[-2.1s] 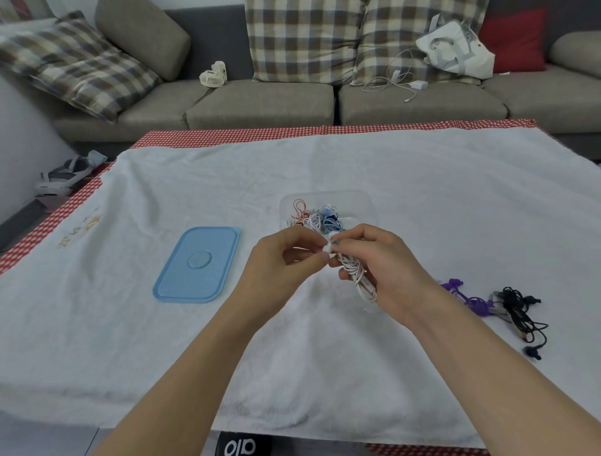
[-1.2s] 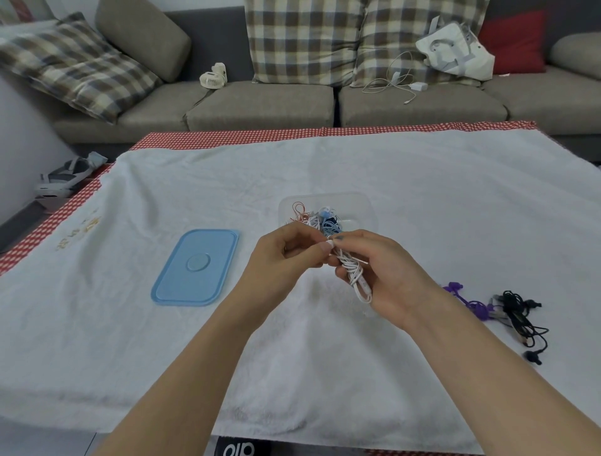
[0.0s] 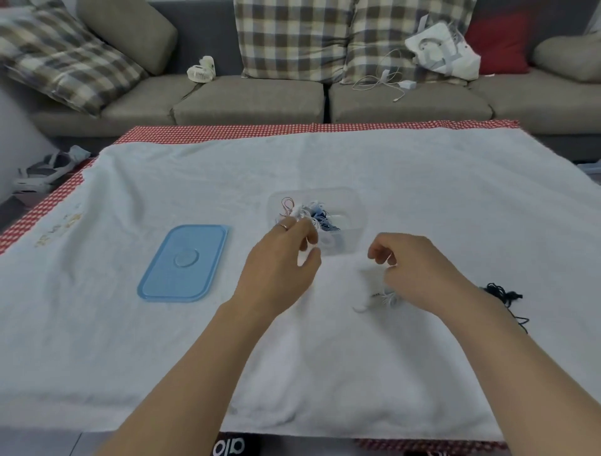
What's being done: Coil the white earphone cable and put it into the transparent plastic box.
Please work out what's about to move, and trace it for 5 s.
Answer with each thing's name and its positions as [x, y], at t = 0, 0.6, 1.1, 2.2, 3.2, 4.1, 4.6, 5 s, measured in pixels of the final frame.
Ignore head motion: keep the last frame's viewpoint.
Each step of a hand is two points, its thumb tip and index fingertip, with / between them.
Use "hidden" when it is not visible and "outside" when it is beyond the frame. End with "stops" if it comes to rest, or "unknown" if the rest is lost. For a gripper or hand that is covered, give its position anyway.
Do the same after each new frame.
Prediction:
white earphones: [383, 299] [372, 297] [331, 286] [367, 295] [372, 295] [347, 289] [357, 289] [354, 282]
left hand: [314, 246]/[314, 243] [274, 267]/[278, 259] [244, 253]/[255, 249] [309, 269]/[311, 264] [317, 264]/[322, 257] [262, 253]/[263, 244] [269, 247]/[272, 245] [308, 254]/[310, 248]
right hand: [400, 272]/[369, 258] [367, 277]/[352, 269] [315, 269]/[322, 264] [327, 258]/[315, 251] [332, 256]/[326, 254] [323, 259]/[326, 266] [333, 245]/[330, 248] [330, 245]/[321, 241]

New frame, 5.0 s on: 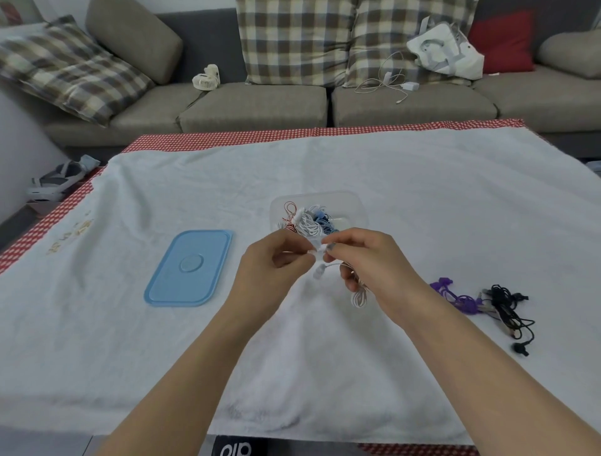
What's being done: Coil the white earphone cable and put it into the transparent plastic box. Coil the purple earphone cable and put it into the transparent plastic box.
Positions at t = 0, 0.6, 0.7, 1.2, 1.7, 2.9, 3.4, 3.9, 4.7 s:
white earphones: [356, 285] [360, 284] [361, 284] [363, 278] [347, 246] [349, 226] stops
purple earphones: [462, 301] [462, 301] [462, 301] [462, 301] [462, 301] hidden [429, 310] [346, 311] [343, 300]
left hand: [310, 257]/[311, 251] [319, 257]/[320, 249] [319, 258]/[321, 250] [324, 250]/[327, 250] [321, 218]/[323, 216] [344, 253]/[349, 246] [325, 287]/[328, 283] [249, 286]/[243, 278] [288, 274]/[290, 271]
right hand: [331, 248]/[322, 245] [333, 249]/[329, 246] [334, 249]/[330, 247] [333, 249]/[329, 248] [330, 221]/[320, 216] [437, 280]/[432, 261] [409, 275]/[398, 272] [319, 285]/[313, 286] [326, 267]/[318, 270]

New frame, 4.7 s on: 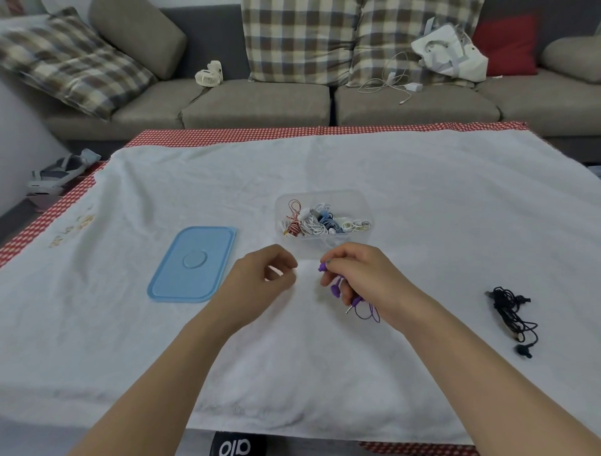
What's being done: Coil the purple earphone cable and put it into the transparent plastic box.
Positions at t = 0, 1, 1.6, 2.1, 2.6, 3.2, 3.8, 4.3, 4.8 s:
purple earphones: [355, 297] [354, 281] [362, 274] [369, 272] [369, 273] [367, 271] [366, 271] stops
left hand: [293, 271]/[295, 268] [317, 258]/[321, 256] [319, 248]/[324, 246] [322, 245]/[327, 245] [321, 245]/[329, 243] [320, 243]/[328, 243] [321, 242]/[325, 240] [320, 242]/[320, 243] [323, 243]/[326, 242]
right hand: [331, 265]/[322, 268] [327, 255]/[322, 257] [329, 244]/[330, 246] [333, 243]/[335, 244] [335, 242]/[335, 245] [333, 239]/[333, 242] [333, 240]/[333, 244] [330, 239]/[331, 242] [331, 237]/[329, 241]

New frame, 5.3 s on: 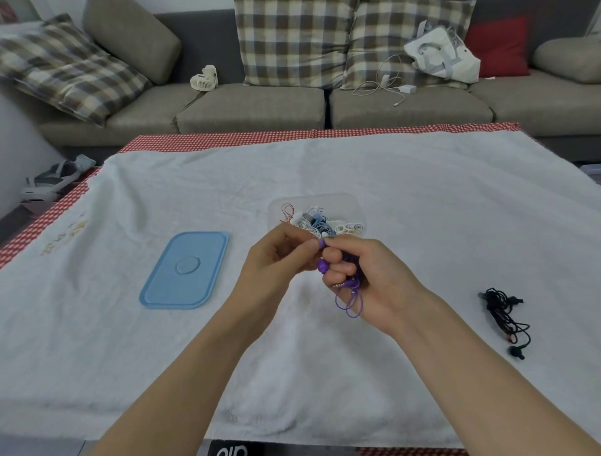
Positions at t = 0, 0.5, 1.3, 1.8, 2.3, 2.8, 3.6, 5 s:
purple earphones: [349, 280] [348, 283] [359, 297] [358, 296] [345, 279] [324, 277] [309, 290] [345, 296]
left hand: [313, 244]/[316, 248] [314, 245]/[313, 246] [313, 255]/[313, 255] [313, 264]/[318, 253] [282, 271]/[286, 266] [298, 258]/[302, 277] [253, 269]/[260, 266] [311, 274]/[307, 270]
right hand: [324, 242]/[325, 245] [322, 247]/[323, 245] [321, 254]/[318, 249] [316, 256]/[313, 259] [323, 248]/[318, 246] [309, 248]/[302, 242] [308, 274]/[298, 243] [316, 261]/[312, 270]

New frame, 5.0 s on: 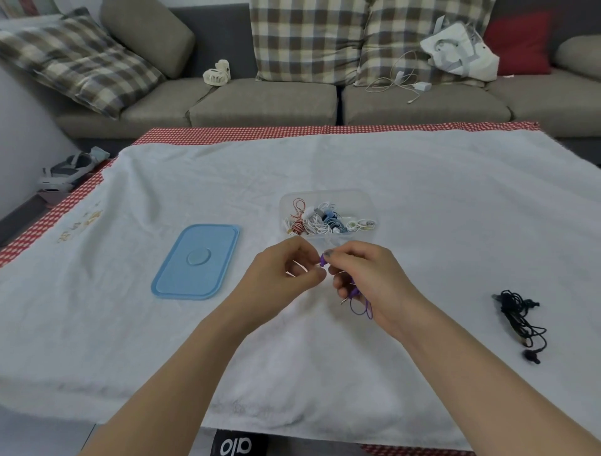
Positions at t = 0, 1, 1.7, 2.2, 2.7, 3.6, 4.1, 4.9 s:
purple earphones: [356, 291] [359, 287] [366, 280] [351, 282] [352, 290] [359, 281] [347, 248] [328, 216]
left hand: [322, 269]/[318, 264] [323, 264]/[323, 259] [328, 258]/[328, 255] [321, 253]/[324, 254] [321, 249]/[321, 250] [323, 247]/[332, 251] [316, 221]/[326, 223] [304, 222]/[313, 215]
right hand: [327, 256]/[324, 265] [331, 259]/[328, 259] [331, 253]/[326, 255] [327, 253]/[323, 252] [321, 252]/[319, 254] [332, 252]/[331, 251] [327, 221]/[319, 222] [345, 219]/[328, 208]

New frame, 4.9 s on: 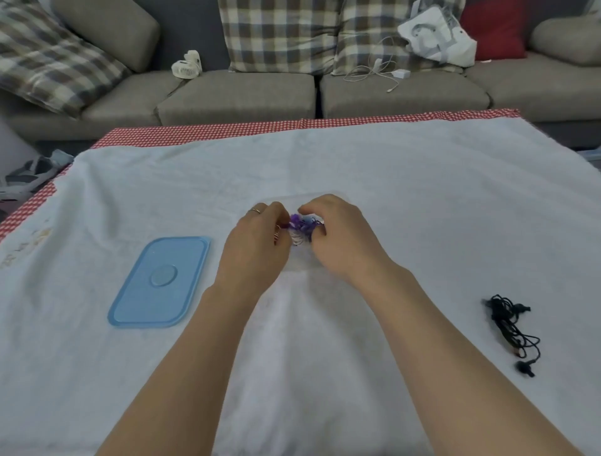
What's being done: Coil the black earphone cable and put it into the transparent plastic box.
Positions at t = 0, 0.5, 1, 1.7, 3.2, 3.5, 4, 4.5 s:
black earphones: [511, 326] [466, 325] [419, 324] [332, 313] [333, 316] [331, 314] [337, 314] [339, 315]
black ear tip: hidden [244, 279] [244, 279] [244, 279] [247, 281] [274, 287] [297, 284] [298, 285]
left hand: [278, 232]/[288, 224] [361, 297]/[367, 286] [358, 315]/[355, 288] [298, 290]/[308, 291] [240, 277]/[243, 280] [270, 278]/[270, 281] [303, 285]/[300, 281] [297, 290]/[302, 282]
right hand: [323, 228]/[304, 216] [471, 303]/[464, 262] [413, 311]/[401, 280] [321, 291]/[310, 296] [307, 290]/[299, 285] [307, 281]/[300, 278] [313, 283]/[305, 277] [314, 280]/[306, 277]

